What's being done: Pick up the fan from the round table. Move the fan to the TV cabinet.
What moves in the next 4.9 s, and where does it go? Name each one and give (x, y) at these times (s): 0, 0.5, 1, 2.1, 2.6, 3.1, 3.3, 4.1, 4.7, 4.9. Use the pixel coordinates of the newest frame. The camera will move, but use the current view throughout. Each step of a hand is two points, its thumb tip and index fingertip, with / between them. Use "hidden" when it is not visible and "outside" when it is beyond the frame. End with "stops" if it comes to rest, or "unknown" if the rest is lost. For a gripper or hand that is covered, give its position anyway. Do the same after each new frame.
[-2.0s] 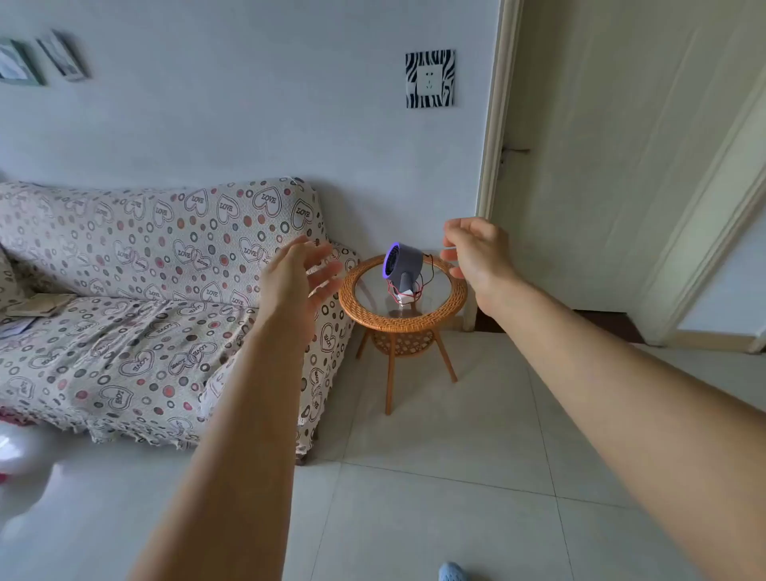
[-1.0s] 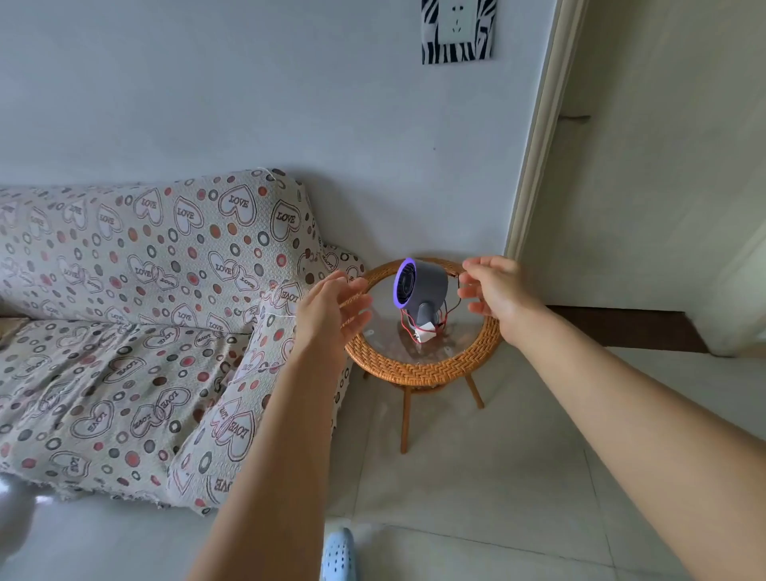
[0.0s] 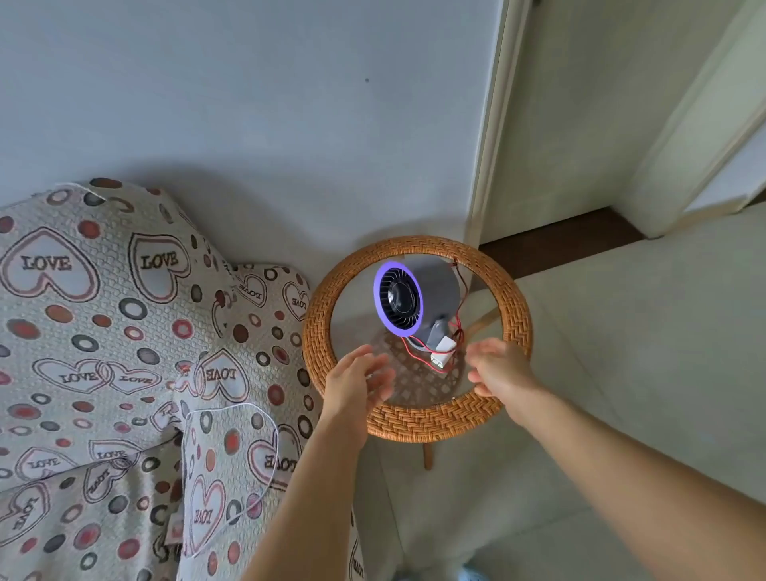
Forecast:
gray desk fan with purple rim: (418, 304) (418, 304) (418, 300) (435, 277) (446, 252) (468, 176) (492, 129) outside hidden hidden
white plug with red power cord: (443, 351) (443, 351) (413, 353) (463, 338) (489, 319) (522, 289) (532, 270) outside hidden hidden
left hand: (374, 359)/(374, 349) (384, 352)/(381, 340) (399, 342)/(388, 332) (424, 315)/(417, 313) (433, 305)/(432, 300) (453, 254)/(451, 247) (478, 232)/(478, 217) (734, 90)/outside unknown
right hand: (470, 355)/(466, 354) (413, 350)/(446, 336) (423, 333)/(451, 324) (455, 307)/(459, 311) (477, 282)/(476, 288) (507, 241)/(512, 238) (538, 219)/(532, 213) outside unknown

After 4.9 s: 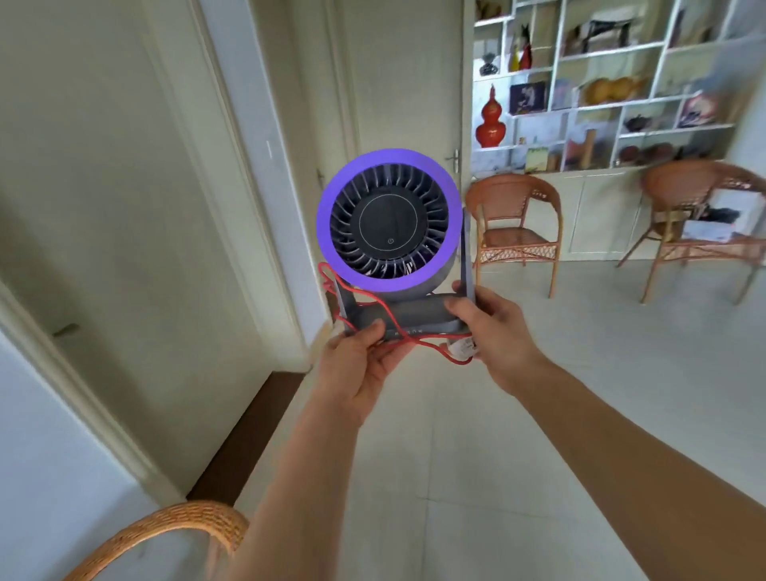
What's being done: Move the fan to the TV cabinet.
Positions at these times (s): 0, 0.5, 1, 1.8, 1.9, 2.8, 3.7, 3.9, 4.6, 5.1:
gray desk fan with purple rim: (391, 240) (710, 178) outside outside outside hidden hidden hidden hidden hidden
white plug with red power cord: (462, 347) outside outside outside outside hidden hidden hidden hidden hidden
left hand: (384, 326)/(392, 314) (677, 272)/(677, 258) outside outside outside unknown
right hand: (446, 299)/(445, 294) (761, 250)/(756, 246) outside outside outside unknown

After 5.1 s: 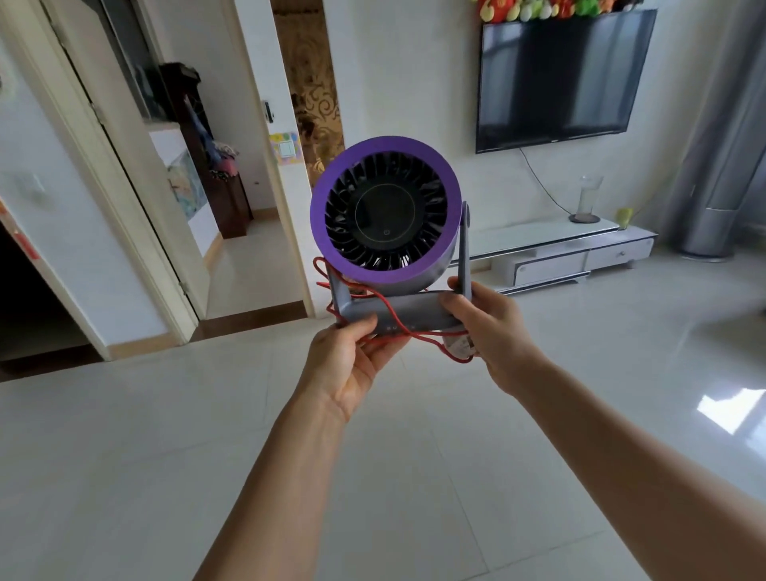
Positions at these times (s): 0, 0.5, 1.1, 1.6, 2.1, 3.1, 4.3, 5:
gray desk fan with purple rim: (388, 228) (409, 170) (393, 150) (395, 152) (403, 149) (391, 150) (405, 188) (411, 227)
white plug with red power cord: (458, 345) (457, 226) (422, 187) (420, 178) (427, 168) (414, 160) (417, 190) (422, 226)
left hand: (378, 320)/(381, 304) (407, 223)/(406, 221) (391, 185)/(390, 185) (395, 179)/(395, 176) (404, 171)/(404, 171) (393, 168)/(394, 165) (405, 201)/(399, 200) (408, 240)/(405, 238)
right hand: (442, 293)/(443, 292) (442, 205)/(442, 203) (414, 173)/(415, 171) (413, 169)/(414, 168) (419, 164)/(419, 162) (409, 162)/(408, 162) (414, 190)/(415, 191) (422, 228)/(419, 225)

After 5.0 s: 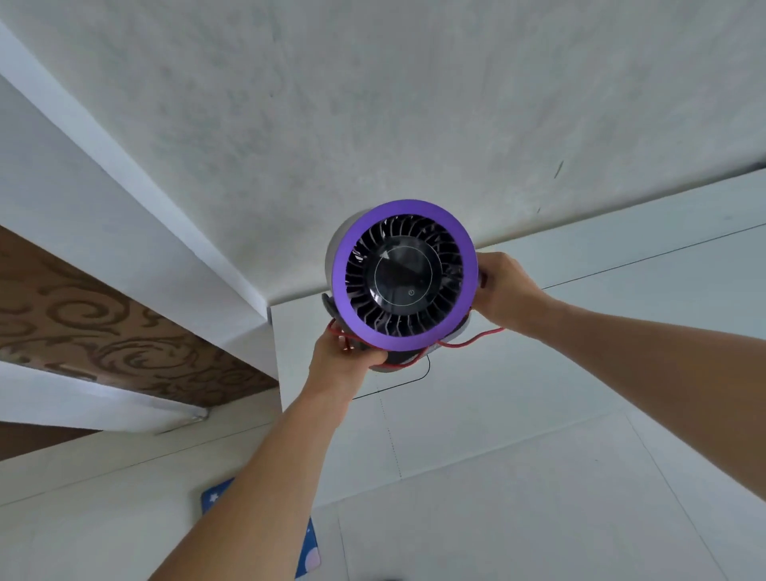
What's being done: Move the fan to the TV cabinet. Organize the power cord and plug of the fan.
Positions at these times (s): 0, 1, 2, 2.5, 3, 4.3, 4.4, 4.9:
gray desk fan with purple rim: (402, 278) (427, 301) (436, 312) (437, 313) (440, 310) (451, 318) (450, 318) (444, 316)
white plug with red power cord: (473, 338) (482, 338) (506, 309) stops
left hand: (385, 354)/(371, 332) (430, 359)/(412, 361) (417, 381)/(380, 343) (443, 371)/(405, 298) (455, 374)/(398, 294) (480, 388)/(405, 315) (480, 388)/(403, 315) (477, 385)/(398, 315)
right hand: (461, 284)/(452, 296) (466, 298)/(450, 285) (504, 338)/(501, 312) (425, 381)/(424, 366) (428, 376)/(419, 370) (451, 394)/(437, 396) (451, 397)/(435, 399) (452, 398)/(432, 419)

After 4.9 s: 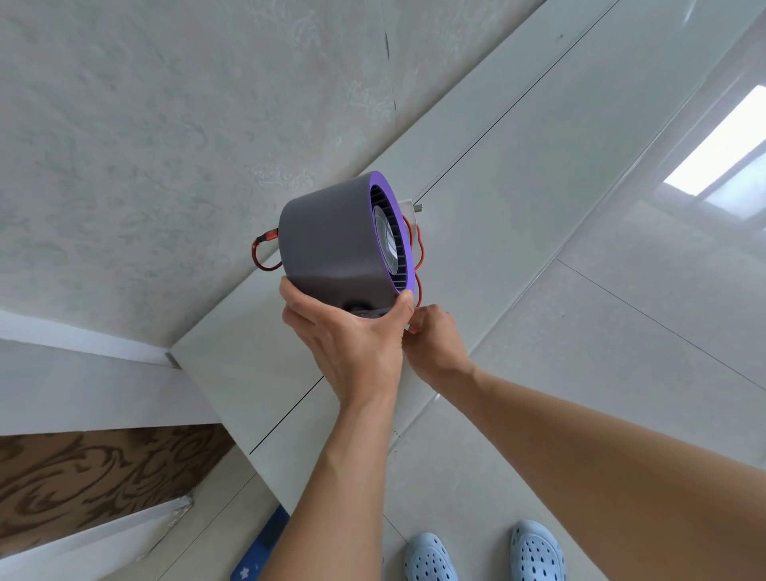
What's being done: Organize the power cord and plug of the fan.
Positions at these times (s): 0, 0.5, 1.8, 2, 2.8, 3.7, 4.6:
white plug with red power cord: (408, 213) (408, 213) (408, 213) (408, 213) (400, 220) (352, 167) (384, 169)
left hand: (415, 296)/(295, 271) (408, 317)/(297, 310) (399, 86)/(398, 80) (379, 114)/(380, 111) (343, 194)/(353, 197) (311, 220)/(317, 217) (367, 197)/(371, 204)
right hand: (403, 328)/(390, 357) (434, 312)/(414, 308) (485, 200)/(468, 201) (458, 193)/(443, 188) (403, 234)/(383, 208) (363, 173)/(347, 159) (387, 152)/(389, 161)

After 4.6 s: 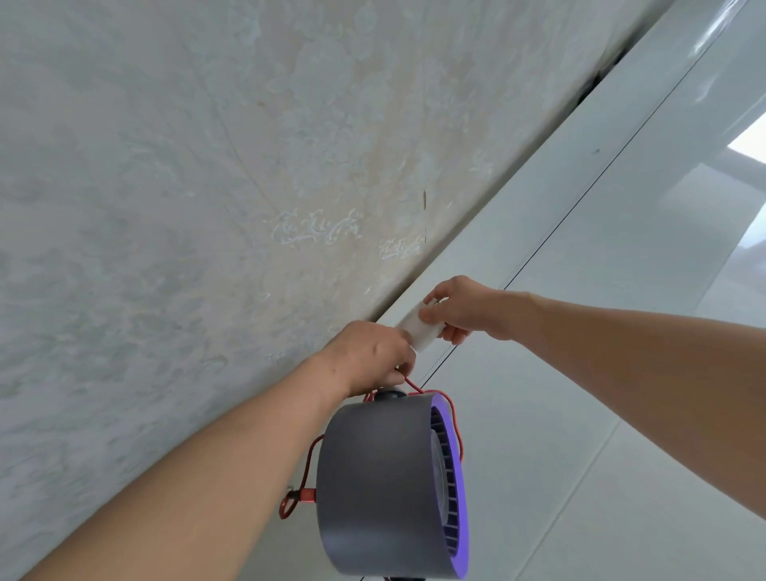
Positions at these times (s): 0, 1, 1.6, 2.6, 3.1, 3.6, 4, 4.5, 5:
white plug with red power cord: (419, 327) (411, 364) (387, 369) (326, 365) (280, 394) (189, 482) (217, 544) outside outside
left hand: (403, 370)/(406, 371) (407, 374)/(389, 358) (403, 382)/(383, 341) (339, 371)/(312, 349) (238, 472)/(260, 465) (169, 575)/outside outside outside outside
right hand: (424, 314)/(424, 315) (419, 351)/(418, 364) (382, 356)/(394, 354) (304, 356)/(322, 361) (262, 401)/(263, 380) (187, 483)/(200, 451) (194, 488)/(213, 525) outside outside

